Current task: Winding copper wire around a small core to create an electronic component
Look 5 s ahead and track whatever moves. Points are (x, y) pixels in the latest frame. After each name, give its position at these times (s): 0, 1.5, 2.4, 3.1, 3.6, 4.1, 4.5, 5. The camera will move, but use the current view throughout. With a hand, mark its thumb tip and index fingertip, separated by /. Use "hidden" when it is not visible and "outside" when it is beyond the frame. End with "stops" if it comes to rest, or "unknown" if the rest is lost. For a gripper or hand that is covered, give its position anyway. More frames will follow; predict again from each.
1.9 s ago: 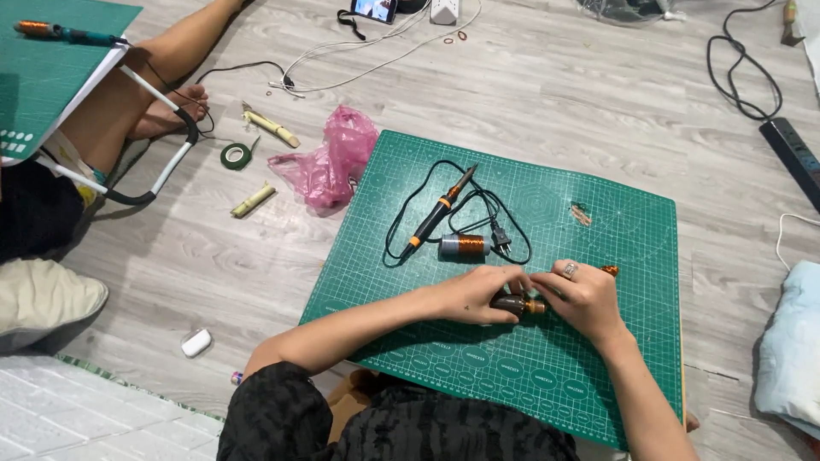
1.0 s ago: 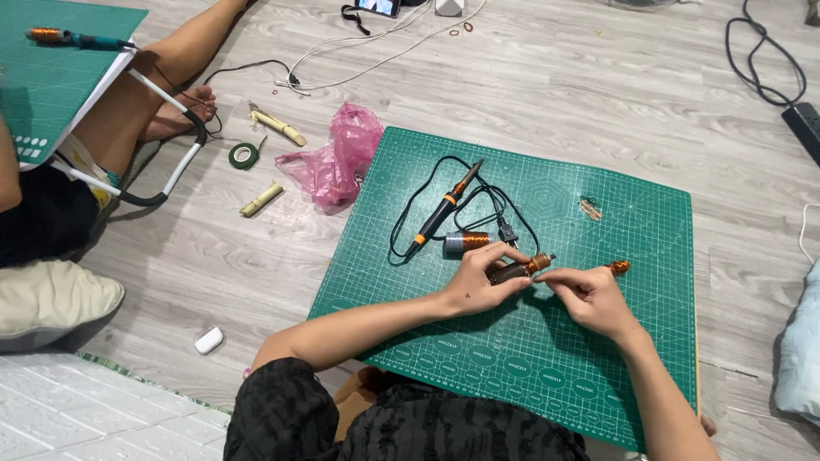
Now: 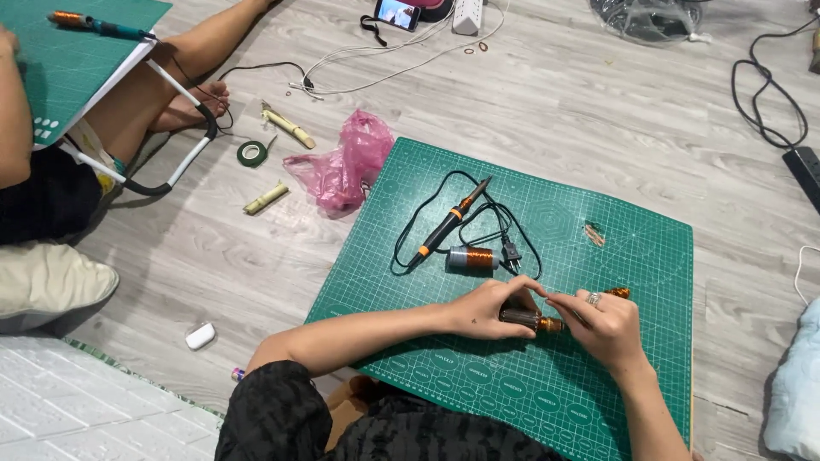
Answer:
dark cylindrical core with copper winding: (533, 320) (527, 292) (530, 323) (537, 314) (529, 301) (535, 316) (534, 299) (536, 317)
left hand: (531, 337)/(544, 296) (531, 302)/(534, 285) (531, 338)/(541, 296) (536, 321)/(545, 305) (533, 313)/(540, 297) (534, 326)/(544, 302) (535, 310)/(542, 293) (533, 327)/(546, 306)

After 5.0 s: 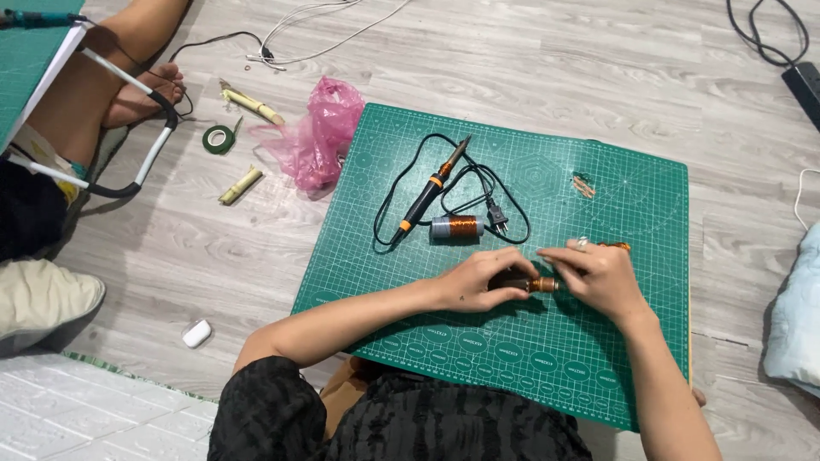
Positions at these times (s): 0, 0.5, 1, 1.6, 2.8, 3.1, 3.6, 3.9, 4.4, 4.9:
dark cylindrical core with copper winding: (527, 283) (517, 257) (525, 276) (521, 273) (524, 261) (515, 256) (512, 252) (520, 274) (530, 300) (522, 267)
left hand: (524, 294)/(536, 270) (523, 270)/(526, 251) (526, 288)/(535, 270) (527, 287)/(536, 265) (517, 261)/(532, 249) (505, 240)/(526, 238) (511, 241)/(519, 243) (521, 265)/(532, 270) (532, 305)/(538, 288) (527, 275)/(528, 263)
right hand: (552, 256)/(545, 256) (544, 267)/(541, 276) (547, 255)/(547, 257) (544, 262)/(552, 263) (551, 269)/(548, 276) (550, 263)/(544, 265) (550, 263)/(541, 263) (551, 262)/(553, 257) (550, 265)/(552, 266) (549, 269)/(550, 275)

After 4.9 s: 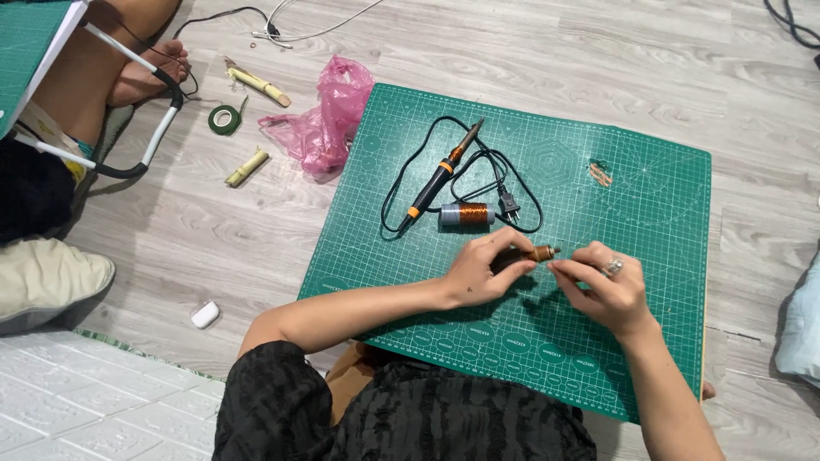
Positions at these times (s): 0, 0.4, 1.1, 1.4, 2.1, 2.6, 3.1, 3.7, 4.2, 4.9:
dark cylindrical core with copper winding: (528, 256) (517, 239) (514, 235) (513, 233) (508, 230) (509, 235) (510, 237) (520, 248) (523, 260) (527, 272)
left hand: (533, 264)/(534, 252) (526, 245)/(522, 235) (519, 237)/(513, 229) (517, 235)/(512, 228) (513, 233)/(509, 226) (515, 238)/(510, 230) (516, 238)/(512, 228) (524, 251)/(522, 239) (527, 266)/(531, 254) (535, 284)/(543, 268)
right hand: (556, 258)/(557, 265) (540, 265)/(541, 272) (534, 276)/(535, 269) (544, 276)/(536, 262) (557, 265)/(559, 261) (544, 266)/(535, 262) (532, 268)/(523, 261) (541, 264)/(534, 264) (551, 240)/(547, 240) (559, 254)/(556, 260)

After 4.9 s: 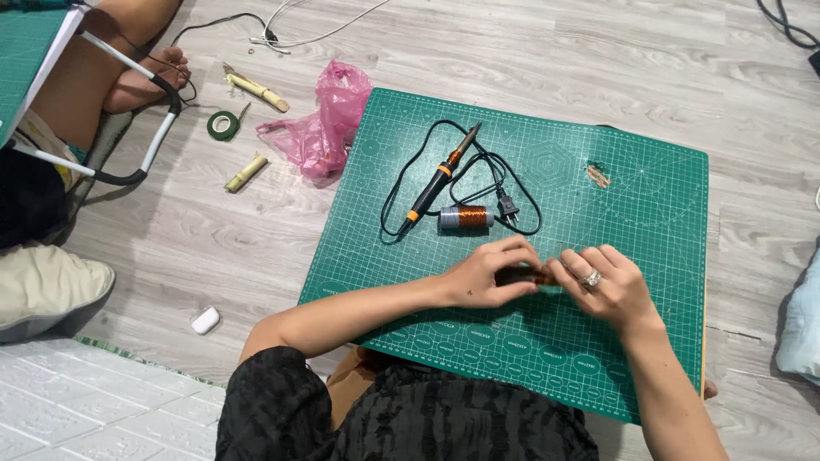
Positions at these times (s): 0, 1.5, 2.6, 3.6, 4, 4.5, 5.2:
dark cylindrical core with copper winding: (527, 274) (519, 248) (519, 252) (507, 235) (504, 231) (501, 227) (508, 239)
small bundle of copper wire: (538, 274) (538, 274) (553, 268) (603, 251) (619, 246) (614, 237) (574, 265)
left hand: (535, 285)/(543, 269) (532, 254)/(527, 237) (529, 260)/(522, 244) (522, 239)/(508, 227) (521, 236)/(507, 224) (519, 232)/(504, 221) (525, 244)/(511, 232)
right hand: (559, 256)/(555, 261) (534, 266)/(532, 266) (513, 272)/(521, 254) (516, 303)/(538, 300) (584, 234)/(599, 255) (580, 236)/(610, 245) (542, 256)/(554, 242)

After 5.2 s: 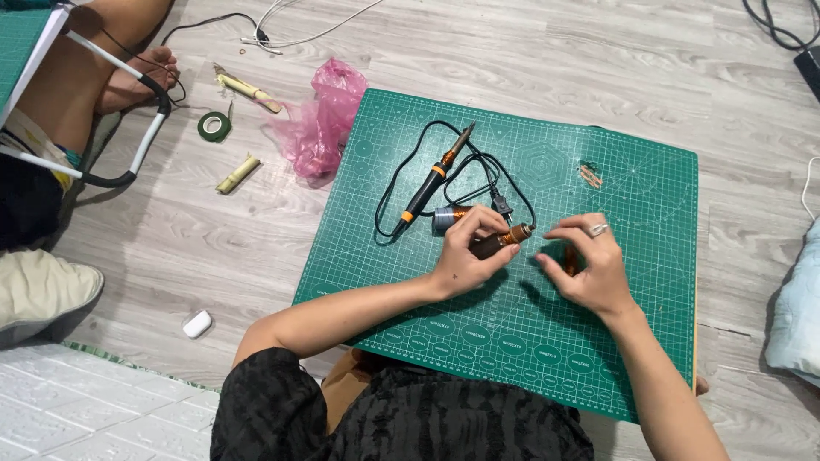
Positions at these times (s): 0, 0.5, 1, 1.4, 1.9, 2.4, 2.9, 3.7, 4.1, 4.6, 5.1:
dark cylindrical core with copper winding: (502, 239) (505, 242) (522, 273) (529, 282) (522, 258) (520, 254) (532, 296) (520, 239) (531, 261) (521, 243) (511, 235)
left hand: (520, 245)/(506, 232) (524, 247)/(512, 234) (530, 288)/(530, 269) (525, 295)/(542, 262) (526, 272)/(533, 254) (523, 267)/(530, 245) (527, 305)/(540, 281) (524, 252)/(527, 237) (530, 272)/(535, 257) (526, 256)/(532, 229) (519, 242)/(526, 231)
right hand: (536, 256)/(548, 242) (533, 265)/(521, 262) (548, 254)/(537, 248) (552, 248)/(554, 249) (556, 258)/(556, 258) (553, 254)/(558, 262) (553, 264)/(554, 262) (546, 255)/(547, 260) (557, 257)/(549, 250) (552, 256)/(552, 248) (545, 256)/(547, 243)

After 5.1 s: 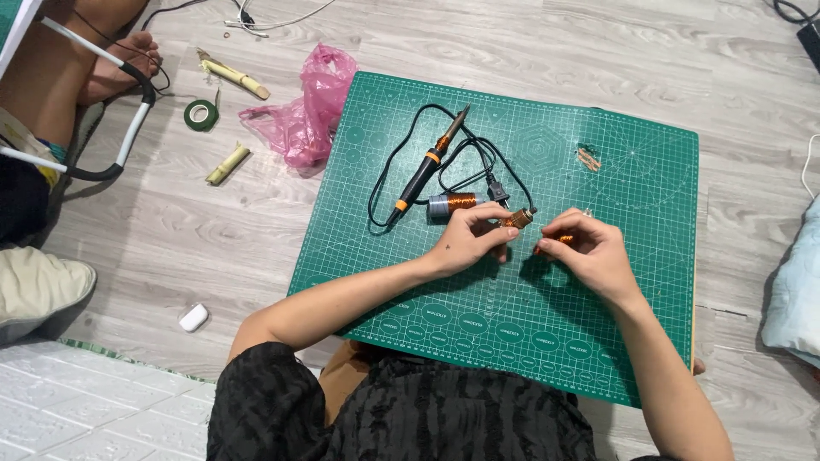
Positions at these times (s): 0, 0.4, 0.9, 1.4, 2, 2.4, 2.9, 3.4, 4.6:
small bundle of copper wire: (559, 241) (554, 225) (549, 255) (531, 261) (547, 269) (547, 269) (547, 269) hidden hidden
right hand: (541, 244)/(543, 231) (552, 235)/(556, 219) (536, 259)/(534, 253) (530, 264)/(532, 268) (538, 256)/(539, 259) (548, 244)/(542, 250) (546, 238)/(543, 245) (545, 237)/(542, 242) (557, 227)/(555, 231)

